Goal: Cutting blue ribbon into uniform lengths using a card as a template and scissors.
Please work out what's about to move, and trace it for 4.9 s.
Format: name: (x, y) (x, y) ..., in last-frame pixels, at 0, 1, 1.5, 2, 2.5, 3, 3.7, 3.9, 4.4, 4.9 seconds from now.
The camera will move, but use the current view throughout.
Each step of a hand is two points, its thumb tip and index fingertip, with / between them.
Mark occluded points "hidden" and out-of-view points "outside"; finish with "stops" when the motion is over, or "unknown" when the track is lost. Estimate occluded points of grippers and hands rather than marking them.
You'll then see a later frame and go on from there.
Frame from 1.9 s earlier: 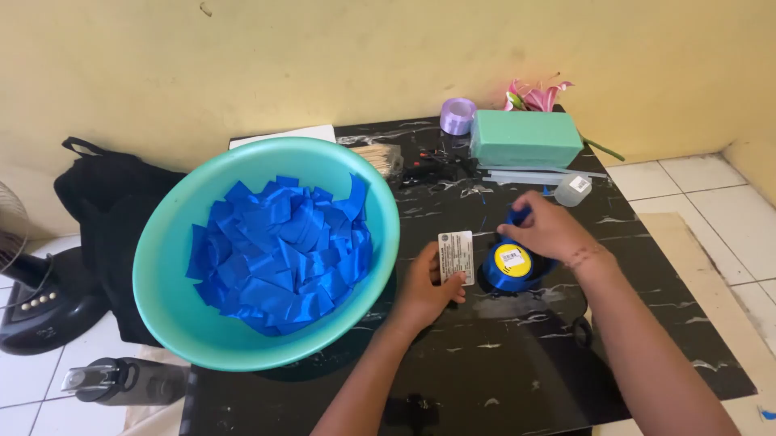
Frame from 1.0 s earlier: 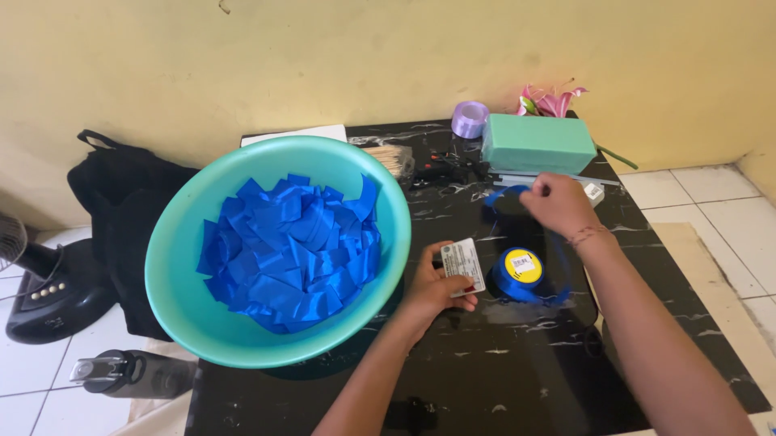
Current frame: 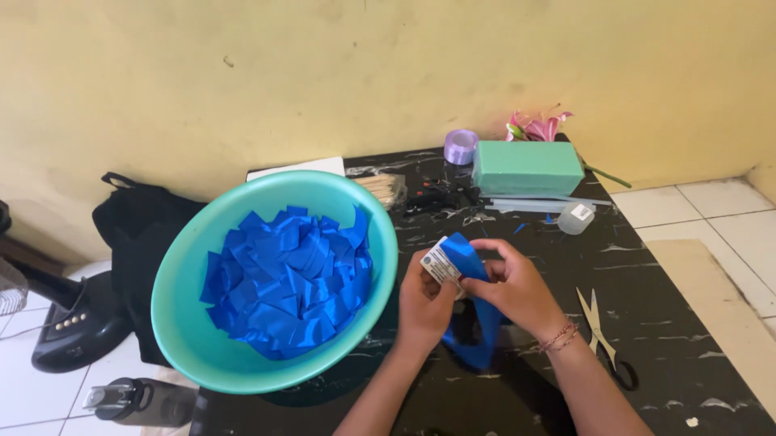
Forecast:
white printed card: (444, 266) (449, 260) (445, 260) (448, 259) (447, 260) (446, 261) (449, 269) (458, 274) (477, 298) (478, 303)
blue ribbon roll with yellow label: (490, 310) (501, 306) (498, 305) (500, 297) (500, 295) (499, 295) (504, 295) (507, 291) (515, 290) (515, 292)
left hand: (451, 277)/(445, 252) (450, 261)/(452, 262) (444, 258)/(451, 257) (443, 254)/(451, 261) (443, 255)/(448, 260) (441, 254)/(437, 264) (443, 258)/(433, 276) (456, 262)/(444, 275) (472, 285)/(449, 256) (483, 291)/(467, 261)
right hand: (457, 287)/(469, 248) (469, 280)/(471, 285) (467, 286)/(469, 292) (467, 289)/(469, 293) (466, 288)/(469, 295) (465, 291)/(469, 297) (466, 304)/(470, 303) (473, 293)/(476, 283) (489, 276)/(496, 248) (486, 270)/(480, 270)

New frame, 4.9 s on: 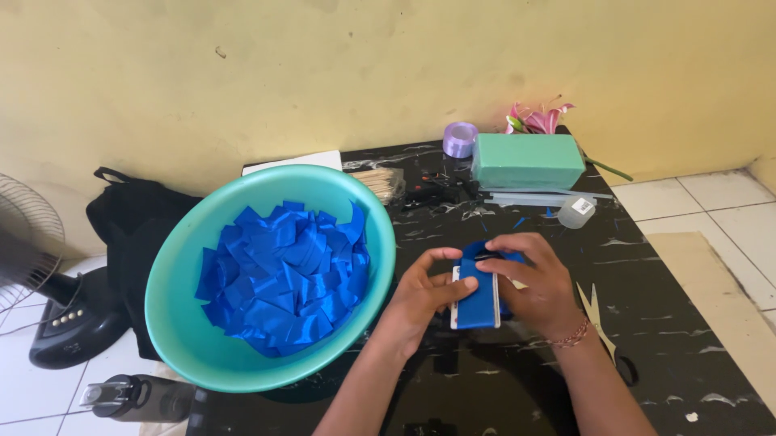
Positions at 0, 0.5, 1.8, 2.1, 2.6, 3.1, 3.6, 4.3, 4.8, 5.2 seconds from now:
white printed card: (475, 297) (475, 259) (465, 266) (449, 254) (444, 257) (440, 256) (429, 253) (419, 250) (421, 248) (426, 252)
black-handled scissors: (598, 331) (598, 331) (598, 331) (598, 331) (607, 334) (610, 336) (607, 346) (472, 318) (467, 289) (466, 295)
left hand: (481, 285)/(465, 254) (467, 268)/(462, 261) (473, 283)/(470, 287) (462, 266)/(457, 266) (457, 267)/(453, 265) (452, 262)/(447, 262) (443, 259)/(439, 258) (435, 255)/(435, 266) (436, 253)/(436, 265) (442, 256)/(440, 269)
right hand: (484, 263)/(478, 264) (484, 277)/(486, 275) (478, 296)/(477, 293) (553, 289)/(549, 276) (594, 357)/(610, 344) (606, 365)/(626, 366) (609, 372)/(611, 364) (469, 342)/(443, 323) (447, 327)/(442, 289) (448, 328)/(444, 293)

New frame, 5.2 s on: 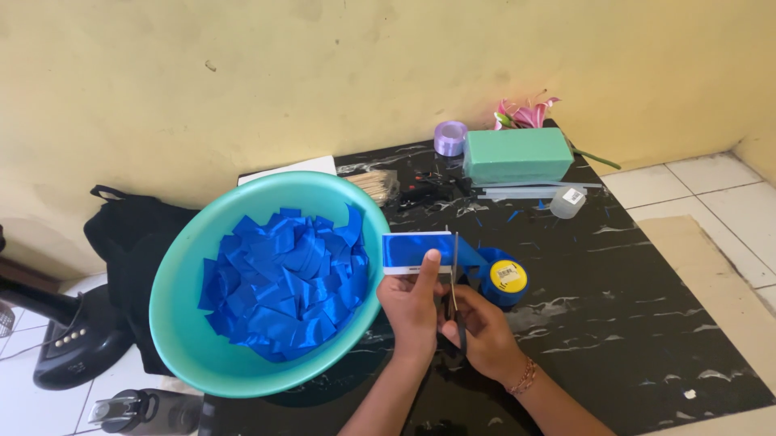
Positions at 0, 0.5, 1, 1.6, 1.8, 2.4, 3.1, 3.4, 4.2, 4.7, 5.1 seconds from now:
white printed card: (417, 253) (415, 253) (414, 253) (413, 252) (414, 251) (431, 250) (445, 262) (447, 275) (446, 271) (449, 277) (453, 290)
black-handled scissors: (453, 294) (452, 294) (451, 291) (450, 289) (451, 287) (501, 233) (490, 229) (497, 229) (500, 234) (496, 241) (492, 252)
short length of blue ribbon: hidden hidden hidden hidden (414, 249) (431, 246) (447, 260) (451, 272) (450, 268) (453, 275) (456, 289)
left hand: (433, 256)/(431, 269) (431, 256)/(431, 265) (430, 256)/(429, 266) (429, 256)/(430, 267) (429, 256)/(430, 270) (447, 246)/(445, 262) (455, 276)/(447, 282) (454, 292)/(454, 292) (455, 286)/(452, 287) (457, 293)/(456, 292) (454, 309)/(455, 303)
right hand: (442, 328)/(437, 293) (442, 330)/(436, 295) (440, 329)/(436, 298) (441, 325)/(437, 300) (443, 324)/(438, 299) (472, 266)/(481, 238) (504, 257)/(492, 218) (518, 254)/(503, 218) (528, 262)/(504, 229) (520, 263)/(496, 235) (526, 276)/(493, 250)

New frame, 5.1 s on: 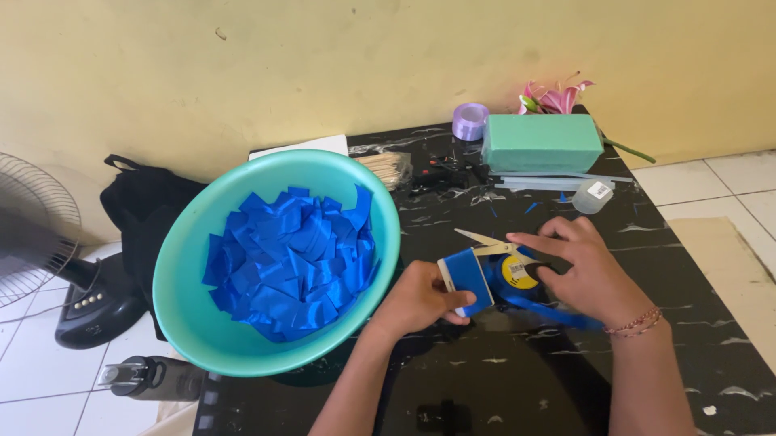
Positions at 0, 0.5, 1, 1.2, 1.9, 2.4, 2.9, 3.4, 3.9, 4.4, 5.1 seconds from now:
white printed card: (466, 283) (467, 293) (467, 296) (468, 300) stops
black-handled scissors: (509, 247) (505, 258) (505, 262) (505, 265) (507, 267) (508, 269) (506, 270) stops
short length of blue ribbon: (468, 282) (470, 291) (470, 295) (471, 298) stops
left hand: (465, 303)/(467, 297) (466, 315)/(466, 310) (465, 317)/(465, 313) (465, 322)/(465, 319) stops
right hand: (545, 274)/(511, 244) (540, 286)/(506, 244) (542, 286)/(510, 254) (546, 290)/(511, 258) (551, 290)/(516, 263) (551, 289)/(517, 263) (547, 293)/(512, 262) (551, 292)/(516, 267) stops

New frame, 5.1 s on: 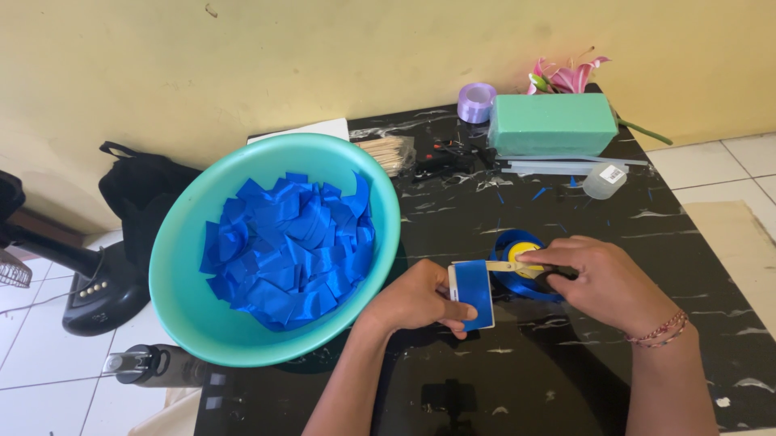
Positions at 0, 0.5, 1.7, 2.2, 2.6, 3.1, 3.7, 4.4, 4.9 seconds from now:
white printed card: (470, 296) (469, 282) (463, 254) (467, 261) (458, 259) (450, 259) (455, 244) (450, 246) (446, 242)
black-handled scissors: (510, 265) (516, 249) (548, 264) stops
short length of blue ribbon: (473, 294) (472, 281) (466, 251) (479, 255) (476, 255) (450, 241) (298, 285) stops
left hand: (466, 319)/(465, 315) (466, 304)/(468, 300) (468, 275)/(467, 271) (472, 283)/(475, 279) (479, 274)/(469, 277) (473, 258)/(462, 265) (467, 261)/(450, 236) (458, 259)/(455, 242) (452, 251)/(453, 241)
right hand: (556, 283)/(520, 259) (546, 275)/(522, 242) (558, 235)/(563, 221) (469, 274)/(470, 255) (476, 266)/(477, 269) (448, 251)/(457, 244) (310, 259)/(308, 235) (544, 345)/(546, 318) (603, 334)/(607, 271)

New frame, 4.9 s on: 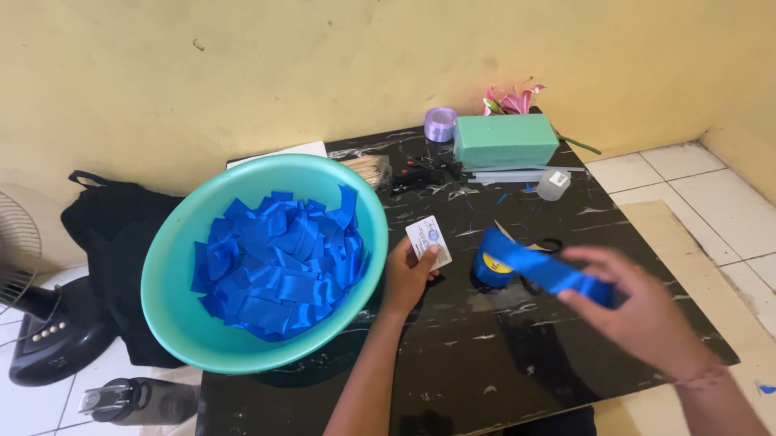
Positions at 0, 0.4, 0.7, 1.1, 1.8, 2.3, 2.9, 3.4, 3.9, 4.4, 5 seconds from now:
white printed card: (428, 243) (426, 243) (434, 247) (433, 239) (431, 241) (397, 234) (433, 245) (430, 242) (429, 243) (428, 246) (439, 253)
blue ribbon roll with yellow label: (495, 264) (495, 264) (491, 263) (480, 254) (487, 258) (492, 264) (488, 264) (491, 250) (492, 249) (493, 250) (492, 264)
left hand: (434, 251)/(434, 242) (433, 249)/(432, 240) (442, 254)/(437, 243) (447, 249)/(443, 240) (435, 242)/(433, 241) (401, 240)/(391, 231) (435, 249)/(427, 237) (426, 243)/(425, 247) (424, 242)/(423, 244) (421, 242)/(424, 251) (430, 244)/(433, 256)
right hand: (566, 303)/(563, 253) (609, 298)/(580, 254) (506, 229)/(529, 238) (444, 249)/(459, 249) (447, 262)/(448, 236) (455, 280)/(465, 278) (450, 273)/(455, 272) (453, 266)/(464, 279) (451, 270)/(460, 282) (451, 281)/(456, 283) (462, 270)/(461, 263)

